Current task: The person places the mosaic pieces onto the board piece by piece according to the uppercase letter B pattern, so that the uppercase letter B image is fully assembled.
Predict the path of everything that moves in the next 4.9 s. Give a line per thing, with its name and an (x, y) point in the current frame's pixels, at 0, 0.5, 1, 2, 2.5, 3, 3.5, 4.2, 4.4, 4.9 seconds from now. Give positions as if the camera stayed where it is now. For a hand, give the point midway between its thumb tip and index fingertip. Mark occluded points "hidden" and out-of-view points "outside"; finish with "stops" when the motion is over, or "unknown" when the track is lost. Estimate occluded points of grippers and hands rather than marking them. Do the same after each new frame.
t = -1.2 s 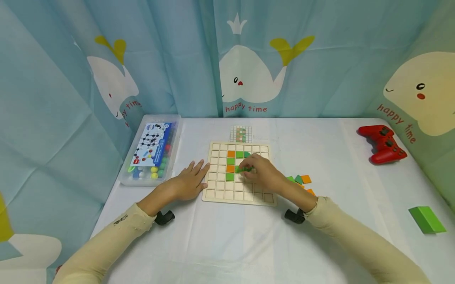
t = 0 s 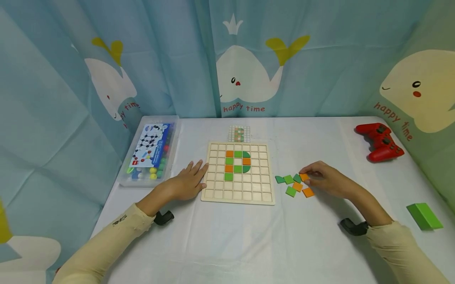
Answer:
orange square tile: (304, 177) (301, 172) (264, 171) (238, 176) stops
dark green quarter-circle tile: (297, 178) (297, 178) (297, 178) (297, 178) (297, 178) (297, 177) (299, 172) (289, 168) (273, 171) (247, 177)
right hand: (313, 178) (309, 172) (272, 172) (247, 180) (273, 171) (305, 177) (308, 173) (299, 168) (282, 171) (256, 178)

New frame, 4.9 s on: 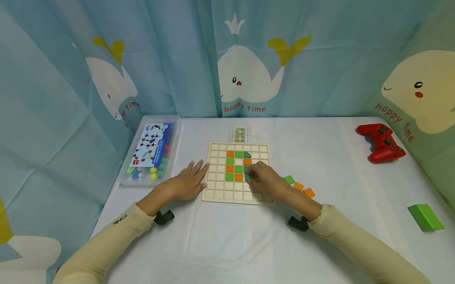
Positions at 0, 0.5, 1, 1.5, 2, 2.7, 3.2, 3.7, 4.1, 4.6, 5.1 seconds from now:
orange square tile: (309, 192) (309, 192) (309, 192) (308, 191) (313, 187) (290, 171) (242, 176) (229, 186) stops
right hand: (256, 179) (254, 181) (282, 170) (315, 190) (322, 187) (300, 172) (251, 178) (238, 187) (237, 188) (284, 172) (296, 177)

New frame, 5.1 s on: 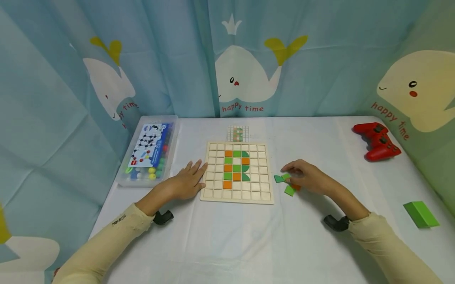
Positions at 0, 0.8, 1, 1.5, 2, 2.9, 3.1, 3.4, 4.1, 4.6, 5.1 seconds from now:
light green square tile: (287, 177) (285, 170) (281, 167) (252, 181) (246, 185) stops
orange square tile: (296, 187) (296, 187) (296, 187) (296, 187) (296, 187) (296, 187) (296, 186) (296, 184) (296, 179) (296, 175) (296, 175)
right hand: (294, 176) (292, 171) (289, 168) (260, 183) (256, 190) (295, 175) (296, 183) (300, 193) (307, 179) (301, 188) (300, 189)

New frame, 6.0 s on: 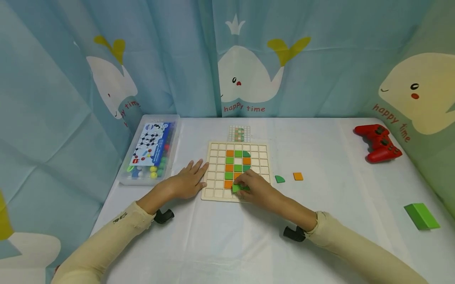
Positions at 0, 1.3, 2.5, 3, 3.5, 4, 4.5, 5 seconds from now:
orange square tile: (298, 177) hidden (295, 172) (262, 179) (239, 193) stops
light green square tile: (237, 189) (228, 193) stops
right hand: (245, 191) (289, 170) (303, 173) (271, 179) (248, 196) (246, 198) (273, 178) (289, 178)

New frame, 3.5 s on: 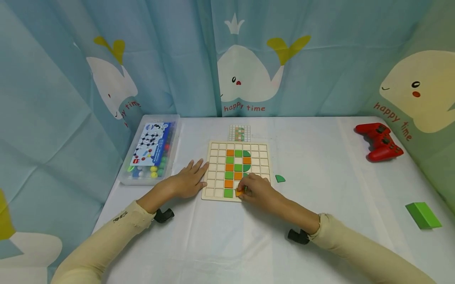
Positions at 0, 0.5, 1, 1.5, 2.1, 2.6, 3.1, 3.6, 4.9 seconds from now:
right hand: (248, 195) (246, 197) (274, 178) (290, 178) (289, 180) stops

